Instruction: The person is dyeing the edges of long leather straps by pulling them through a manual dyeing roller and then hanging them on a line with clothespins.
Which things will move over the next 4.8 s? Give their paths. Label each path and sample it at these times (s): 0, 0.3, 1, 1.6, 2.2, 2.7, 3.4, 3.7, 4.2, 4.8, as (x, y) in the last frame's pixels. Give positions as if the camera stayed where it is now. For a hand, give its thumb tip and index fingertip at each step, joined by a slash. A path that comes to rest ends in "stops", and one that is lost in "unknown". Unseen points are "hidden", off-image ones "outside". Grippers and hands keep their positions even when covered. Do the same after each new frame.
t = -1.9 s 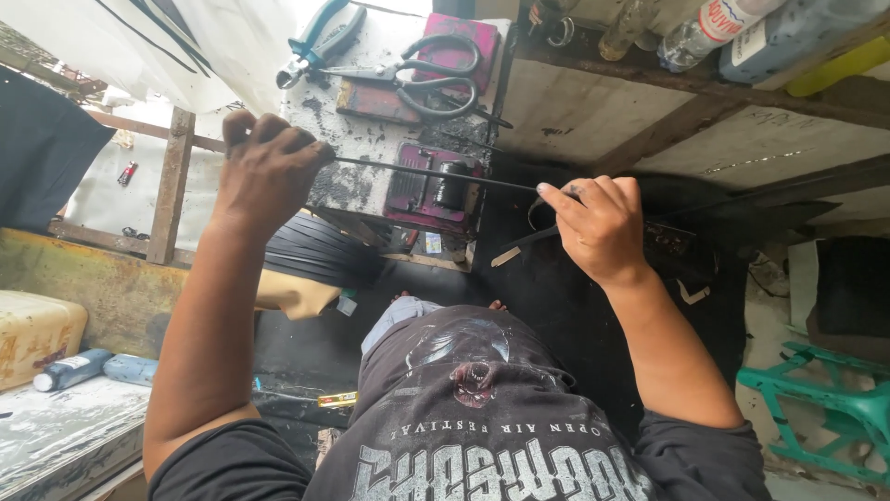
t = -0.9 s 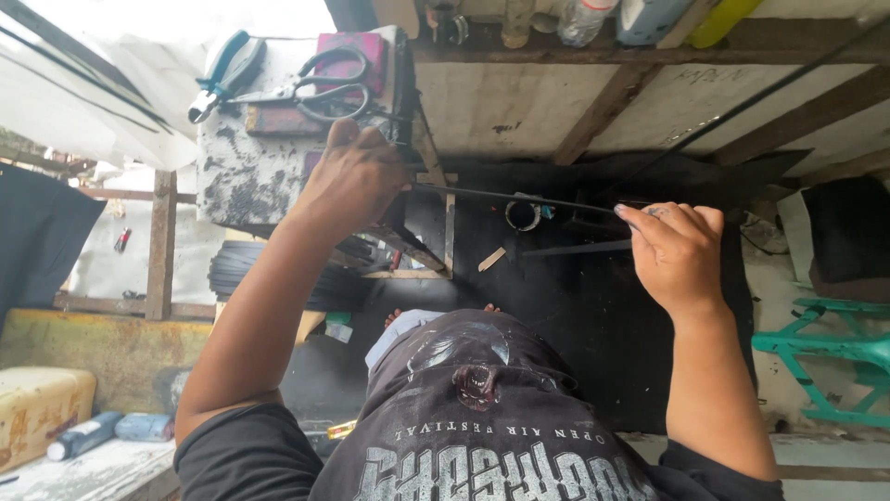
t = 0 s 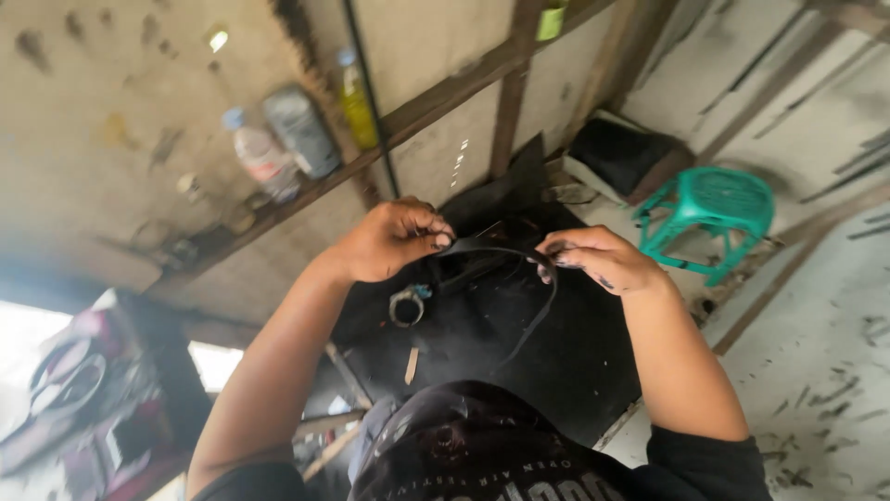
black leather strap: (540, 264) (605, 258) (665, 164) (879, 50) outside outside outside outside outside outside
left hand: (450, 246)/(449, 239) (534, 230)/(535, 217) (539, 46)/(547, 52) (731, 27)/(734, 24) outside outside outside outside outside outside
right hand: (562, 260)/(542, 255) (604, 229)/(586, 224) (702, 116)/(700, 97) outside outside outside outside outside outside outside

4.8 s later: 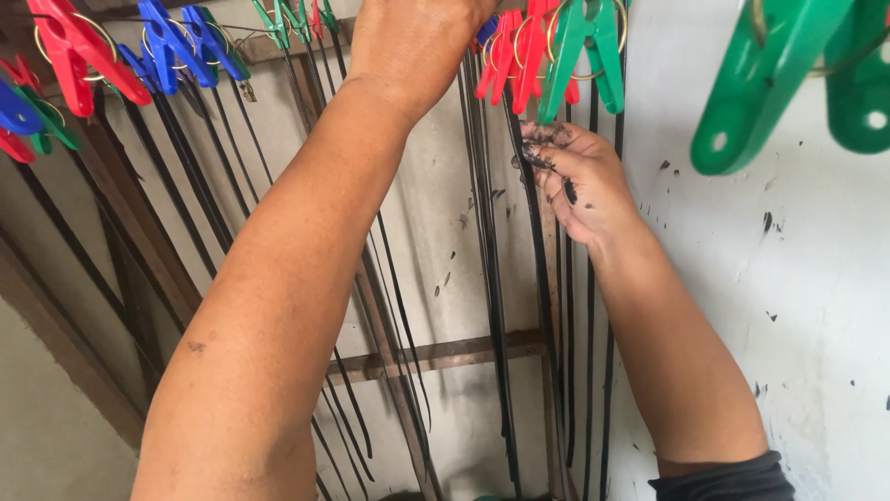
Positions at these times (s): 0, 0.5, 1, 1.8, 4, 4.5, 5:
black leather strap: (542, 285) (561, 282) (552, 269) (524, 291) hidden hidden hidden
blue plastic clothespin: (487, 29) (520, 5) outside (479, 0) hidden hidden hidden
left hand: (423, 25)/(457, 28) (463, 16)/outside outside outside unknown
right hand: (528, 153)/(528, 134) (558, 139)/(550, 117) (562, 162)/(545, 146) (544, 287)/(525, 274) (573, 344)/(543, 320) outside outside

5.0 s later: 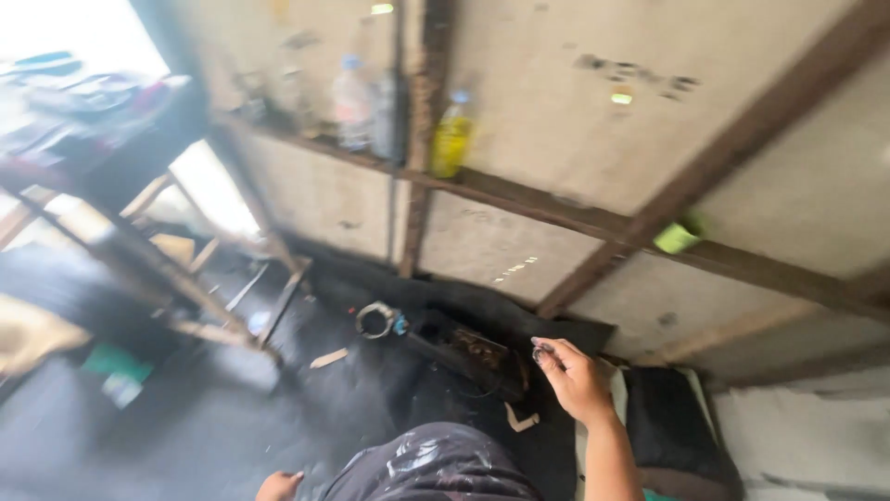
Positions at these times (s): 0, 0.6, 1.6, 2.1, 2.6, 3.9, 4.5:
black leather strap: hidden hidden hidden hidden (23, 286) (6, 243) outside
left hand: (308, 473)/(299, 484) outside (58, 329)/(58, 336) (54, 295)/(45, 314) (33, 283)/(45, 295) outside outside
right hand: (542, 355)/(534, 343) (450, 357)/(455, 355) unknown

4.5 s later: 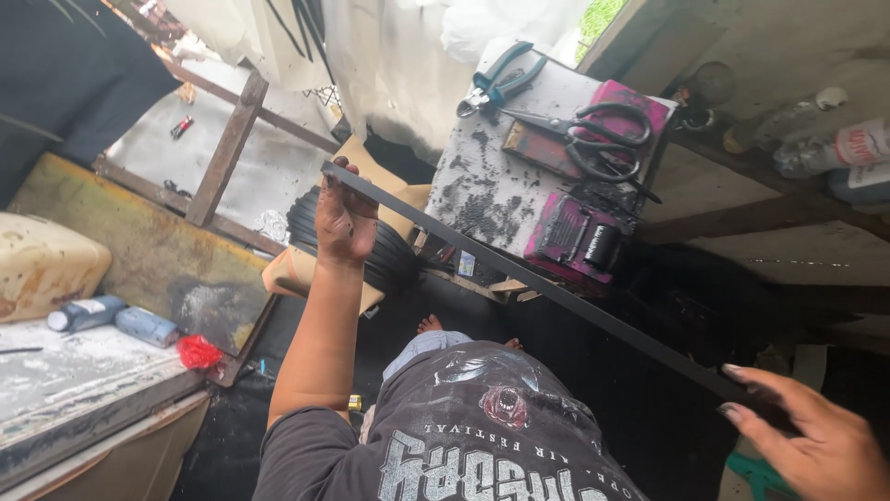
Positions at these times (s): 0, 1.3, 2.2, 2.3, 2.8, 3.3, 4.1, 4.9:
black leather strap: (570, 301) (633, 270) (680, 285) (688, 290) (721, 288) (729, 279) (595, 227) (591, 225)
left hand: (332, 175)/(343, 162) (371, 148)/(382, 143) (568, 246)/(569, 217) (613, 278)/(624, 243) (602, 253)/(611, 241) (598, 242)/(610, 236) (498, 184)/(506, 177) (498, 186)/(498, 187)
right hand: (731, 419)/(735, 373) (759, 357)/(772, 327) (769, 317)/(769, 323) (750, 313)/(755, 319) (779, 328)/(813, 308) (789, 292)/(782, 287) (624, 241)/(616, 234) (621, 236)/(610, 232)

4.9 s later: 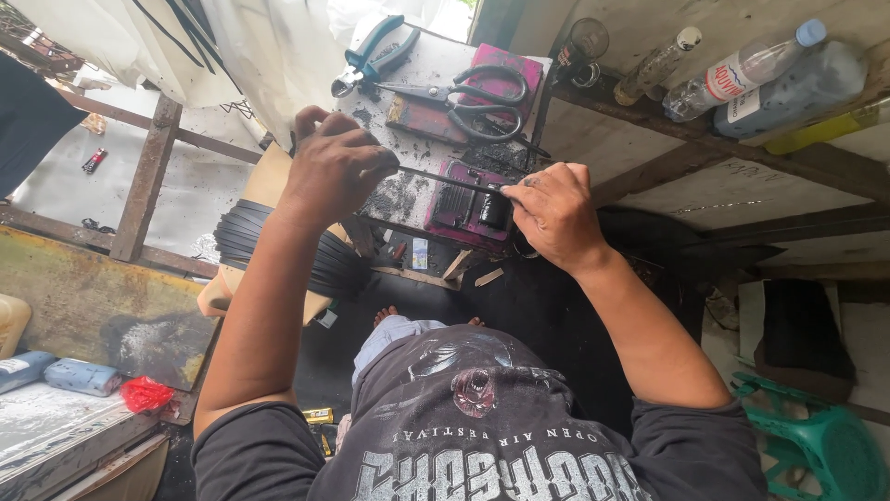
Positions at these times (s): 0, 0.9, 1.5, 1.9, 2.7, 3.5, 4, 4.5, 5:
black leather strap: (487, 189) (570, 214) (532, 198) (515, 189) (500, 195) (575, 215) (565, 221) (525, 200) (501, 190)
left hand: (392, 164)/(391, 165) (485, 195)/(488, 193) (496, 191)/(500, 190) (449, 186)/(449, 173) (396, 167)/(397, 166) (476, 191)/(484, 192) (506, 200)/(514, 196) (407, 177)/(407, 168) (383, 158)/(381, 157)
right hand: (517, 196)/(506, 193) (608, 225)/(598, 222) (551, 205)/(539, 197) (544, 196)/(533, 193) (533, 202)/(517, 201) (619, 229)/(606, 226) (595, 224)/(580, 219) (562, 204)/(550, 202) (542, 200)/(522, 193)

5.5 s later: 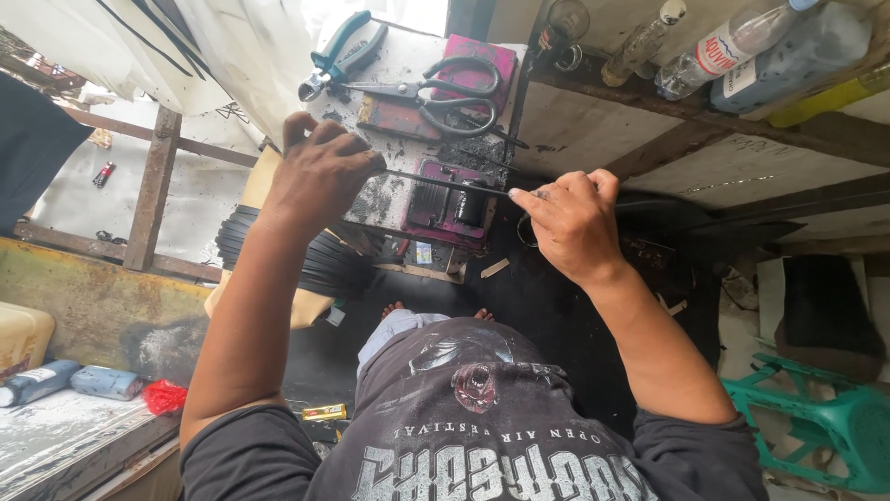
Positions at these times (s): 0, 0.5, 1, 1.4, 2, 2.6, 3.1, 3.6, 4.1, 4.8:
black leather strap: (494, 192) (548, 203) (574, 220) (553, 226) (503, 202) (453, 187) (477, 190) (535, 203) (574, 207) (544, 205)
left hand: (374, 168)/(367, 172) (433, 177)/(428, 181) (472, 187)/(467, 186) (495, 199)/(504, 194) (369, 195)/(371, 179) (332, 163)/(326, 154) (364, 167)/(361, 165) (419, 179)/(419, 176) (467, 183)/(470, 181) (465, 185)/(473, 178)
right hand: (537, 200)/(516, 196) (596, 216)/(572, 212) (622, 223)/(603, 214) (594, 223)/(568, 218) (555, 202)/(541, 197) (506, 199)/(485, 192) (536, 202)/(516, 198) (598, 220)/(577, 215) (635, 231)/(619, 221) (586, 207)/(565, 195)

